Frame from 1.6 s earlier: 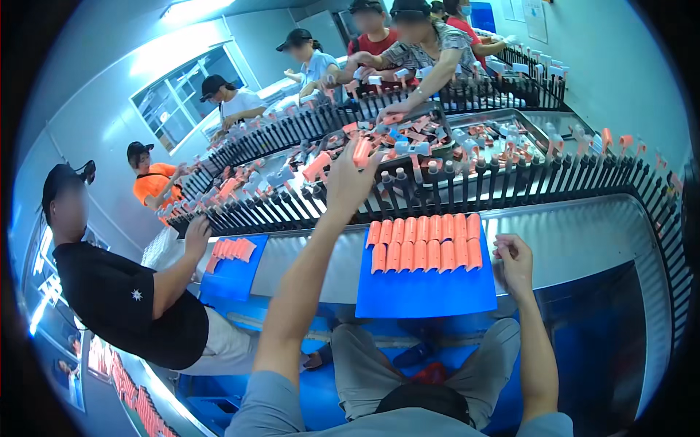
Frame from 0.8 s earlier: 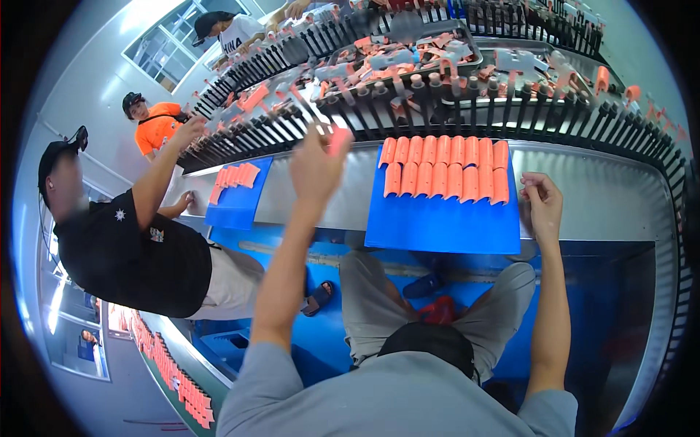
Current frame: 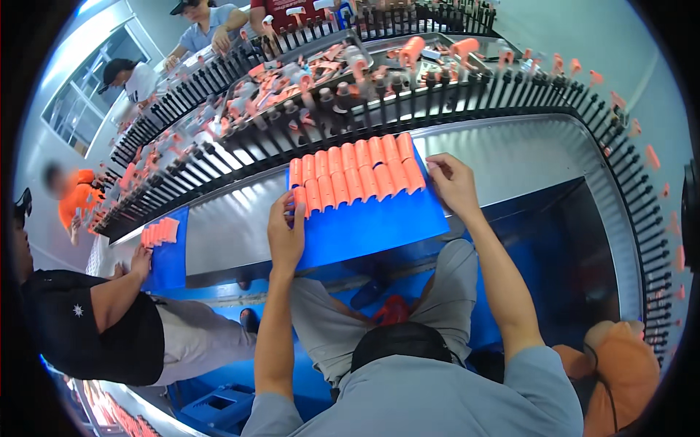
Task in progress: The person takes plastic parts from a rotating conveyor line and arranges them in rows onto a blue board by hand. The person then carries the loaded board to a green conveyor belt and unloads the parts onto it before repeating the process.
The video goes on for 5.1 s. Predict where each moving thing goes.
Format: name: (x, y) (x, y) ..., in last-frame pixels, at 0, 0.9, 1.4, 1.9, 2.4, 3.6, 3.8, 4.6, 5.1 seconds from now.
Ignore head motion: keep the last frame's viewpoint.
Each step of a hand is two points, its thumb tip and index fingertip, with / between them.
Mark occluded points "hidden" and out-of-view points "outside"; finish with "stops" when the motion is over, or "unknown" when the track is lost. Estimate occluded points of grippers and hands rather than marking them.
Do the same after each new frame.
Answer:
pink plastic part: hidden (364, 61) (322, 45) (370, 227) (363, 221) stops
pink plastic part: hidden hidden hidden hidden hidden (243, 68) (271, 196) (299, 321) (296, 307)
pink plastic part: hidden hidden hidden hidden hidden hidden hidden (350, 47) (323, 103)
left hand: (302, 204)/(292, 192) (270, 206)/(279, 201) (278, 208)/(287, 204) (276, 206)/(285, 203) (310, 149)/(306, 136) (256, 64)/(243, 53) (278, 195)/(265, 179) (293, 322)/(284, 306) (291, 306)/(281, 292)
right hand: (432, 166)/(429, 163) (352, 66)/(340, 58) (297, 64)/(308, 47) (374, 243)/(363, 244) (464, 150)/(460, 143) (451, 154)/(449, 148) (463, 99)/(466, 84) (350, 66)/(356, 56) (317, 117)/(321, 92)

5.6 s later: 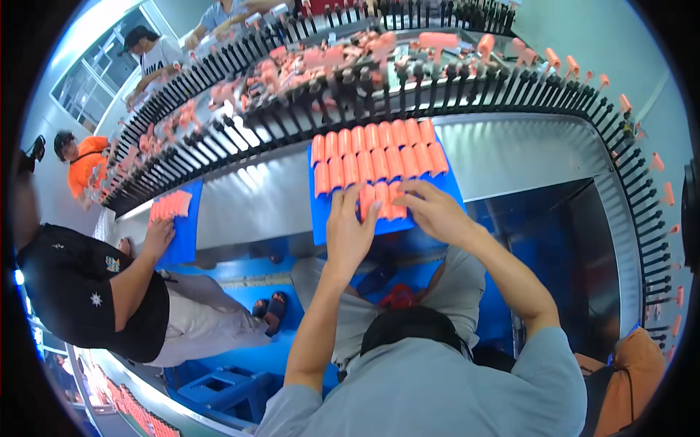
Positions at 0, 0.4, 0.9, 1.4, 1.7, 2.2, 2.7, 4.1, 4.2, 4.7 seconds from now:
pink plastic part: (383, 200) (383, 200) (383, 200) (383, 200) (375, 204) (364, 199) (383, 200) (373, 208) stops
pink plastic part: (366, 202) (363, 207) (361, 219) (423, 202) (415, 197) (418, 196) (394, 202) stops
pink plastic part: (397, 200) (403, 198) (403, 198) (403, 198) (397, 213) (319, 286) (293, 309) stops
pink plastic part: hidden hidden hidden hidden hidden hidden (328, 58) (405, 197) (409, 206) (415, 205)
pink plastic part: hidden hidden hidden hidden hidden hidden hidden (182, 119) (177, 129) (208, 149)
left hand: (375, 205)/(361, 186) (366, 210)/(354, 189) (354, 223)/(348, 212) (376, 211)/(362, 200) (369, 213)/(363, 197) (360, 214)/(360, 208) (380, 234)/(382, 218) (184, 120)/(178, 119) (180, 126)/(179, 126) (213, 149)/(198, 148)
right hand: (415, 211)/(398, 201) (439, 165)/(429, 143) (380, 229)/(377, 208) (420, 208)/(439, 186) (411, 205)/(425, 186) (414, 210)/(416, 195) (345, 79)/(354, 49) (382, 216)/(365, 213) (392, 209)/(376, 203) (478, 207)/(475, 200)

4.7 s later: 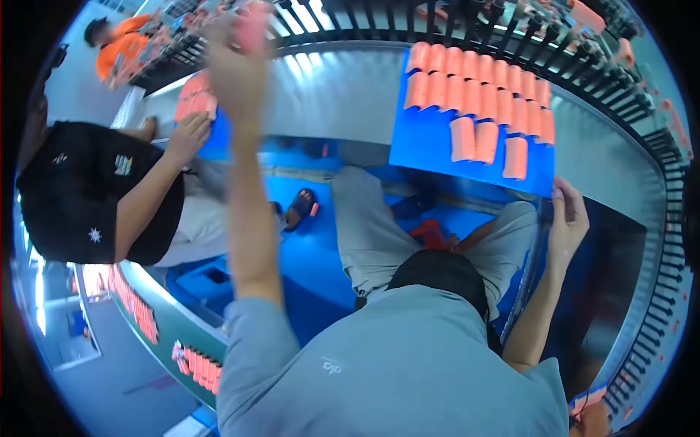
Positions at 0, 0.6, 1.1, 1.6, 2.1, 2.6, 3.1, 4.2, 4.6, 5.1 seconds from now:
pink plastic part: (254, 27) (425, 139) (435, 139) stops
pink plastic part: hidden hidden outside outside (216, 6) (380, 132) (419, 135) stops
pink plastic part: hidden hidden outside outside outside (520, 148) (509, 148) stops
pink plastic part: hidden hidden hidden hidden hidden hidden outside (376, 124) (402, 134) (402, 134)
pink plastic part: hidden hidden hidden hidden hidden hidden outside (542, 134) (528, 155) (522, 150)
left hand: (263, 23)/(241, 22) (449, 160)/(434, 140) outside outside (214, 7)/(213, 7) (399, 132)/(384, 120) outside (395, 122)/(381, 96) (411, 101)/(397, 85) outside
right hand: (558, 189)/(556, 180) (531, 184)/(527, 173) outside outside outside (538, 174)/(527, 159) outside (541, 135)/(560, 119) (536, 143)/(548, 132) outside

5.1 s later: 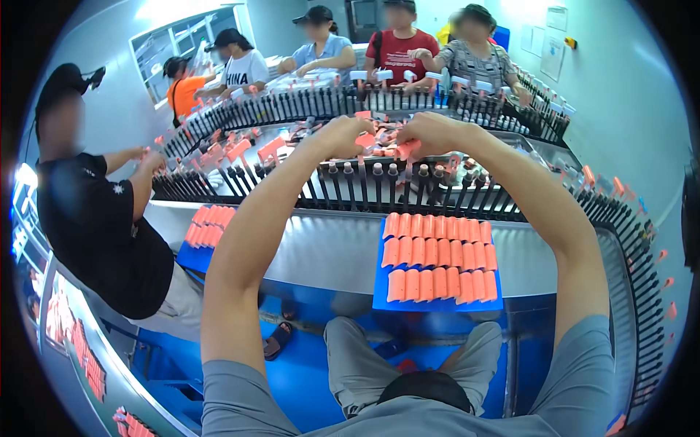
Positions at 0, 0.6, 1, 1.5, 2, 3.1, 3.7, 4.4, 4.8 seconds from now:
blue board: (437, 265) (437, 265) (437, 265) (437, 265) (445, 273) (283, 403) outside (418, 309) (463, 270)
pink plastic part: (365, 141) (301, 177) (389, 274) (389, 279) hidden hidden hidden hidden hidden
pink plastic part: (409, 149) (374, 145) (511, 271) (498, 281) hidden hidden hidden hidden hidden
left hand: (366, 151)/(376, 131) (321, 181)/(309, 161) (396, 273)/(390, 258) (372, 284)/(364, 271) (377, 294)/(379, 287) outside unknown
right hand: (415, 160)/(399, 146) (381, 163)/(379, 140) (515, 283)/(511, 275) (511, 288)/(510, 277) (509, 301)/(507, 285) (302, 352)/(289, 345) outside (488, 316)/(492, 311) (519, 239)/(523, 222)

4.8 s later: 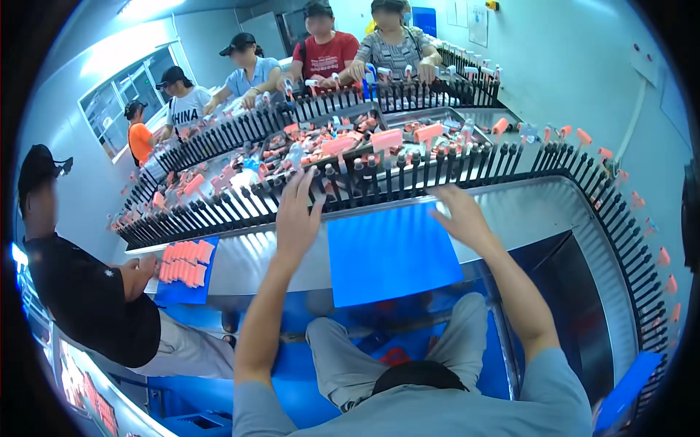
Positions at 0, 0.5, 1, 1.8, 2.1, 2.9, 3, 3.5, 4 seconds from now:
pink plastic part: (339, 144) (290, 156) (235, 155) (362, 237) stops
pink plastic part: (386, 140) (321, 149) (289, 159) (372, 234) stops
pink plastic part: hidden hidden hidden (339, 147) (305, 151) (271, 189) (292, 218) (353, 236) (357, 240)
pink plastic part: hidden hidden hidden hidden hidden (375, 120) (367, 125) (389, 227) (392, 229)
pink plastic part: hidden hidden hidden hidden hidden hidden hidden (402, 135) (344, 147)
left hand: (322, 201)/(311, 176) (291, 166)/(289, 149) (249, 161)/(240, 151) (359, 225)/(345, 214) (309, 163)/(301, 142) (281, 186)/(270, 173) (299, 217)/(288, 205) (357, 226)/(345, 210) (325, 153)/(316, 146)
right hand: (429, 214)/(431, 196) (324, 159)/(315, 144) (282, 158)/(290, 144) (384, 233)/(370, 222) (403, 138)/(396, 120) (375, 127)/(379, 124) (363, 137)/(363, 129) (399, 228)/(388, 225) (348, 152)/(334, 139)

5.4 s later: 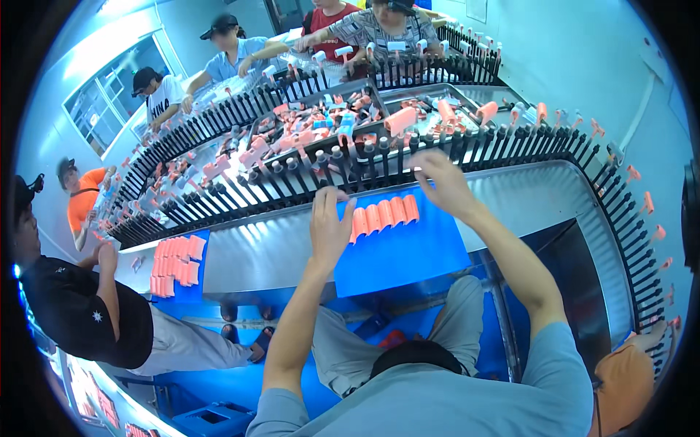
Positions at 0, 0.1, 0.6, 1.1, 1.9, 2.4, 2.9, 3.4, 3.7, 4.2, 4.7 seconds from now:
pink plastic part: (400, 120) (388, 121) (327, 120) (424, 201) (421, 217) stops
pink plastic part: hidden hidden hidden (325, 133) (259, 138) (193, 169) (282, 318) (362, 259) (370, 257) stops
pink plastic part: hidden hidden hidden (379, 126) (299, 147) (241, 156) (208, 179) (388, 255) (389, 249) stops
pink plastic part: hidden hidden hidden hidden hidden hidden hidden hidden (482, 110) (429, 107) (391, 122)
left hand: (353, 202)/(343, 198) (350, 186)/(342, 181) (331, 270)/(329, 266) (318, 193)/(308, 177) (269, 153)/(266, 148) (205, 168)/(199, 160) (282, 314)/(275, 303) (370, 263)/(359, 259) (327, 236)/(321, 238) (289, 237)/(288, 237) (303, 241)/(302, 240)
right hand: (416, 178)/(407, 167) (401, 142)/(395, 124) (329, 135)/(334, 126) (429, 204)/(421, 193) (293, 160)/(298, 140) (248, 170)/(257, 161) (222, 188)/(222, 174) (403, 260)/(387, 255) (431, 189)/(422, 175) (430, 111)/(433, 104) (396, 128)/(391, 116)

